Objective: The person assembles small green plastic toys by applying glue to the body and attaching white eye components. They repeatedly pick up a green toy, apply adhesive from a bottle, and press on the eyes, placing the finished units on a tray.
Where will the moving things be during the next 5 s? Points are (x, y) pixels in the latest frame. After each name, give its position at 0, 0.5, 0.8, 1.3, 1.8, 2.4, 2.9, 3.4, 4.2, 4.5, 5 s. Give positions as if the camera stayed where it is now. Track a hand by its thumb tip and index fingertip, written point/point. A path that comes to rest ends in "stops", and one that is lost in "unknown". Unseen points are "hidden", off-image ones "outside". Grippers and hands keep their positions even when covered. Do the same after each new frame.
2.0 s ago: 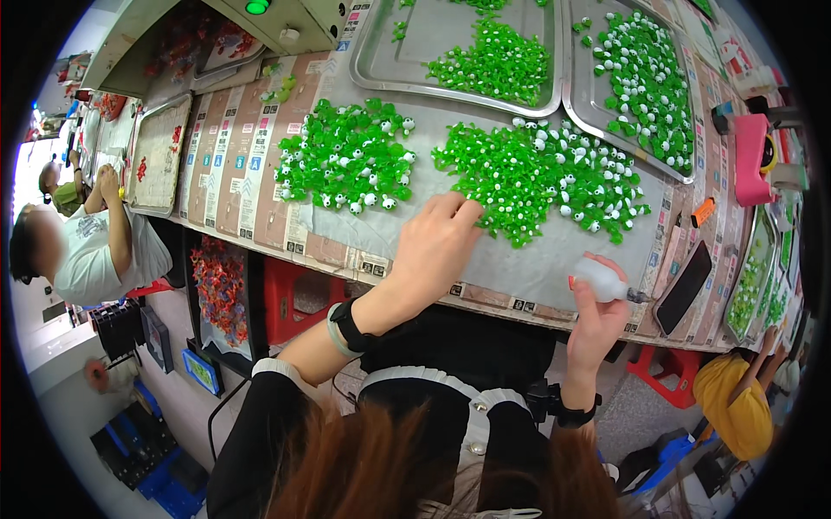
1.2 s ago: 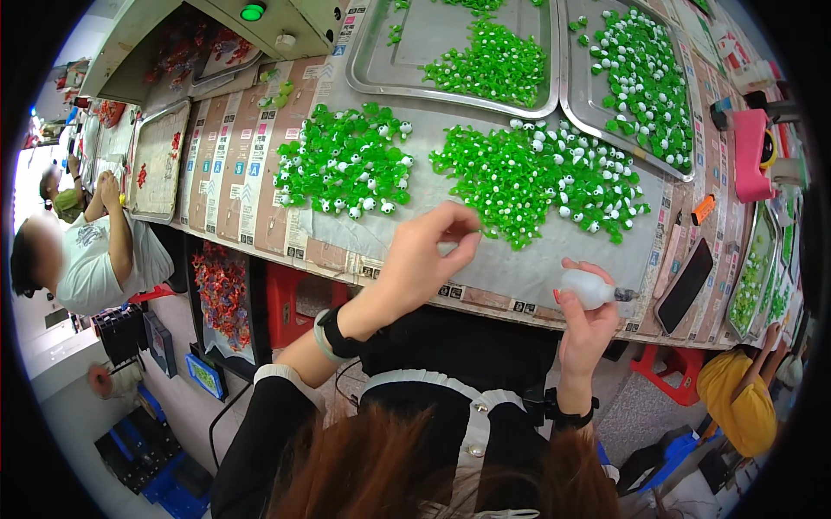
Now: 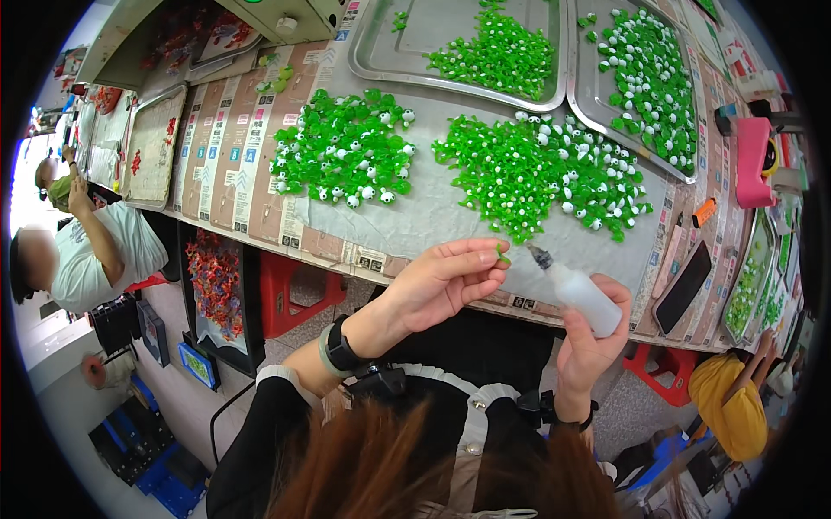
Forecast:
translucent glue bottle: (583, 298) (582, 323) (577, 322) (585, 324) (578, 322) (597, 312) (660, 252) stops
small green toy body: (503, 256) (506, 258) (505, 261) (500, 259) (499, 259) (498, 259) (482, 242) (494, 250) (514, 262) (513, 263) (512, 271)
green and white toy head: hidden hidden hidden hidden hidden hidden hidden (620, 258) (526, 264) (523, 265) (520, 273)
right hand: (566, 312)/(598, 287) (551, 342)/(607, 316) (548, 339)/(600, 315) (571, 341)/(610, 318) (559, 336)/(599, 315) (593, 324)/(622, 310) (653, 270)/(680, 277) (609, 259)/(613, 249) (534, 271)/(532, 257) (531, 272)/(530, 261) (529, 275)/(527, 270)

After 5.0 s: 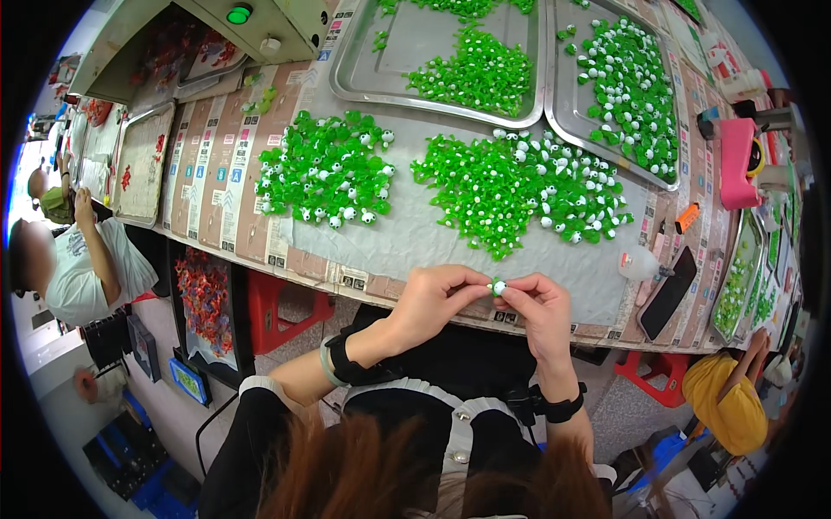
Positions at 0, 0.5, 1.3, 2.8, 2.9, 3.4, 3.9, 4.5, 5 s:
small green toy body: (492, 287) (488, 288) (490, 287) (489, 290) (489, 290) (488, 289) (488, 290) (499, 302) (499, 304)
left hand: (483, 290)/(485, 280) (481, 291)/(482, 285) (482, 290)/(488, 280) (482, 296)/(486, 284) (482, 296)/(486, 284) (483, 294)/(486, 282) (481, 294)/(486, 286) (490, 306)/(495, 305) (493, 313)/(494, 310)

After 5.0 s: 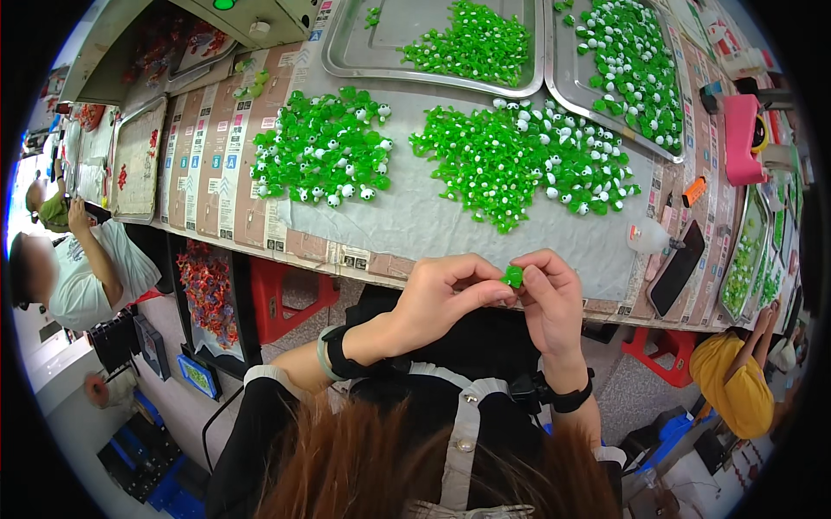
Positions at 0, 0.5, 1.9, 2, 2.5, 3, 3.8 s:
translucent glue bottle: (648, 236) (648, 236) (536, 279) (538, 278) (564, 262) (560, 260) (568, 266)
small green toy body: (506, 278) (394, 164) stops
green and white toy head: (514, 275) (397, 156) stops
small green toy body: hidden hidden (498, 263) (493, 253) (478, 239) stops
left hand: (501, 288)/(501, 285) (412, 199)/(405, 190) (489, 263)/(496, 255) (483, 255)/(490, 246) (463, 236)/(472, 237) (465, 236)/(471, 243) (465, 241)/(470, 236)
right hand: (529, 268)/(516, 262) (641, 268)/(663, 267) (538, 290)/(524, 258) (541, 287)/(528, 253) (560, 277)/(574, 249) (561, 269)/(573, 256) (571, 269)/(580, 261)

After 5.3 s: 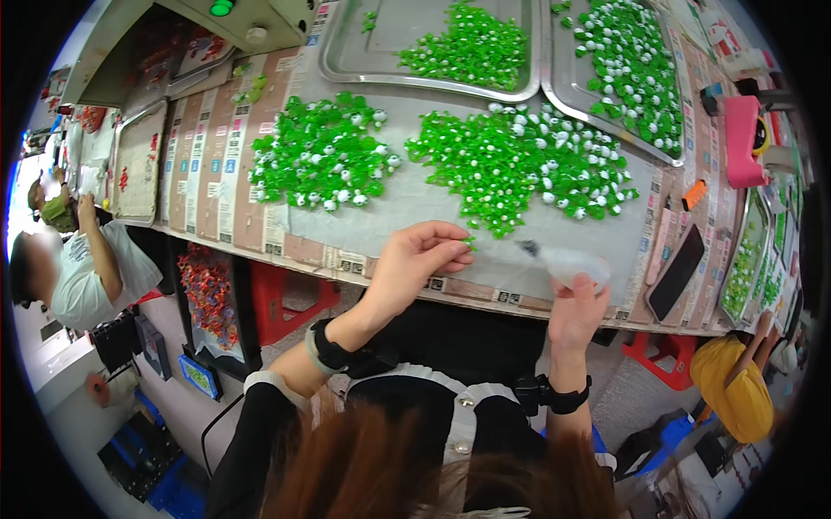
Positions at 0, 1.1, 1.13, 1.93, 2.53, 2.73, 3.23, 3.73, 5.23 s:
translucent glue bottle: (574, 266) (640, 249) stops
small green toy body: (470, 243) (493, 263) (493, 264) (499, 278) (502, 282) (502, 280) (497, 270) (492, 267) (502, 261)
green and white toy head: hidden (555, 253) (543, 260) (507, 279) (508, 283) (508, 281) (505, 271) (502, 267) (509, 261)
left hand: (458, 243)/(465, 237) (475, 262)/(488, 260) (477, 263)/(489, 261) (485, 279)/(490, 274) (488, 285)/(496, 275) (488, 283)/(497, 273) (490, 273)/(499, 265) (490, 270)/(494, 262) (496, 269)/(500, 259)
right hand: (580, 272)/(591, 258) (563, 259)/(563, 241) (551, 268)/(550, 250) (516, 287)/(516, 275) (515, 290)/(517, 282) (514, 289)/(516, 281) (513, 275)/(512, 267) (510, 268)/(505, 263) (519, 261)/(518, 259)

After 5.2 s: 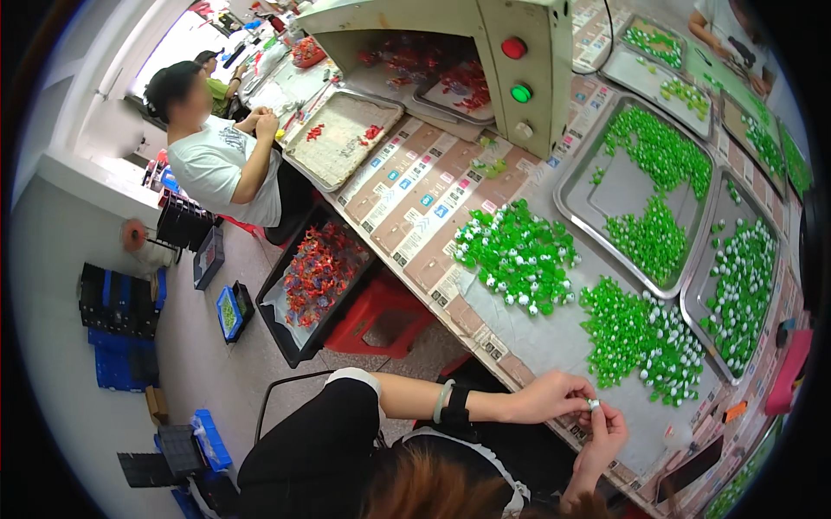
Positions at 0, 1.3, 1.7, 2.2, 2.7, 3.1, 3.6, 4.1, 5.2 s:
translucent glue bottle: (677, 435) (677, 435) (677, 435) (677, 435) (677, 435) (677, 435) (677, 435) (677, 435) (621, 431)
small green toy body: (590, 402) (586, 404) (595, 407) (597, 412) (596, 417) (593, 418) (598, 419) (585, 387) (547, 316)
green and white toy head: (593, 405) (591, 406) (601, 409) (605, 414) (604, 417) (601, 419) (606, 419) (592, 388) (554, 316)
left hand: (585, 405)/(590, 400) (578, 406)/(585, 399) (586, 411)/(596, 402) (585, 415)/(599, 406) (585, 419)/(603, 407) (581, 423)/(599, 409) (590, 424)/(592, 415) (576, 392)/(574, 386) (593, 360)/(602, 361)
right hand: (599, 408)/(599, 406) (593, 413)/(594, 405) (599, 417)/(602, 410) (603, 423)/(611, 415) (603, 426)/(608, 419) (602, 428)/(608, 420) (614, 420)/(608, 413) (616, 423)/(613, 418) (605, 433)/(626, 410)

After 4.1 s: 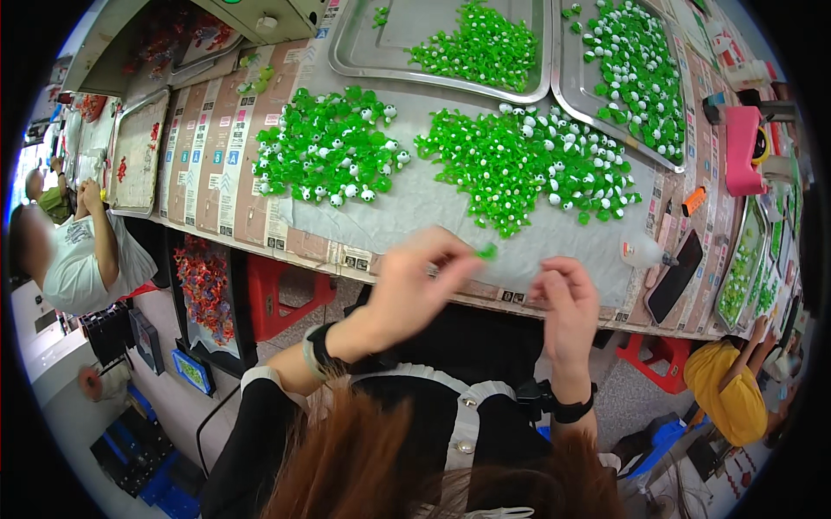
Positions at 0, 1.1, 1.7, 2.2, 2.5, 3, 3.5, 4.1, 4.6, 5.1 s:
translucent glue bottle: (641, 252) (562, 284) (522, 289) (555, 273) (565, 276) (581, 319) (575, 315) (582, 318) (578, 317) (647, 252)
small green toy body: (479, 256) (385, 197) stops
green and white toy head: (488, 252) (393, 193) stops
small green toy body: hidden (483, 223) (494, 244) (486, 235) (489, 237) (495, 248) (496, 252) (496, 254) (497, 255) (480, 237)
left hand: (473, 265)/(466, 259) (470, 218)/(487, 211) (487, 236)/(499, 233) (469, 232)/(485, 227) (471, 237)/(483, 230) (474, 246)/(489, 244) (474, 249)/(490, 246) (475, 253)/(484, 241) (478, 255)/(485, 242) (461, 237)/(470, 227)
right hand: (551, 274)/(545, 268) (539, 297)/(552, 257) (506, 302)/(511, 262) (545, 284)/(549, 234) (553, 295)/(577, 266) (547, 343)/(606, 308) (545, 334)/(599, 305) (570, 337)/(608, 306) (562, 336)/(601, 306) (638, 253)/(663, 252)

